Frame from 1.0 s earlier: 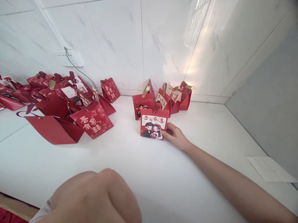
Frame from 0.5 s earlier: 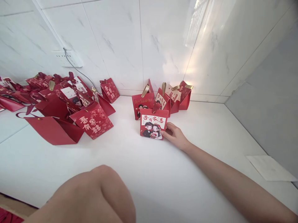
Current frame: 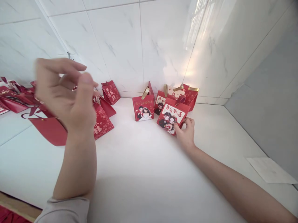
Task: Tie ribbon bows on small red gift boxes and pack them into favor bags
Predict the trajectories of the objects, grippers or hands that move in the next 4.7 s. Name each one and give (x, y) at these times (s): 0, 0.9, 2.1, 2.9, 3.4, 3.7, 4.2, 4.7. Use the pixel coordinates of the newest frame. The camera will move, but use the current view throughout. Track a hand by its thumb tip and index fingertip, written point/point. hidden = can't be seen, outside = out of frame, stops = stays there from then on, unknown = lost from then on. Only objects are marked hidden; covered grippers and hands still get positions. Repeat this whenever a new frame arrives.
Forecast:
red gift box with cartoon wedding couple and dark red ribbon: (173, 116) (164, 111) (170, 110) stops
red gift box with white cutout card and gold handle: (105, 106) (108, 103) (146, 129) (156, 133) (157, 133) (158, 137) (153, 137) (160, 135)
left hand: (88, 77)/(84, 71) (104, 96)/(103, 100) (133, 120)/(134, 99) (158, 114)/(156, 109) (160, 122)/(159, 122) (160, 124)/(163, 126) (161, 135)/(159, 131) (162, 122)/(158, 125)
right hand: (176, 123)/(179, 123) (169, 125)/(170, 120) (182, 121)/(184, 115) (162, 135)/(165, 117) (163, 136)/(165, 119) (176, 144)/(165, 131) (162, 143)/(158, 139) (172, 129)/(173, 122)

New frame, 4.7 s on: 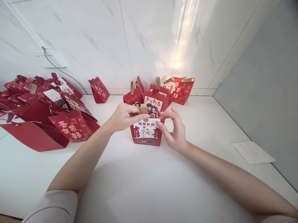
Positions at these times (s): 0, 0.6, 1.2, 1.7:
left hand: (149, 117)/(145, 121) (149, 122)/(149, 123) stops
right hand: (160, 124)/(160, 116) (159, 124)/(156, 121) stops

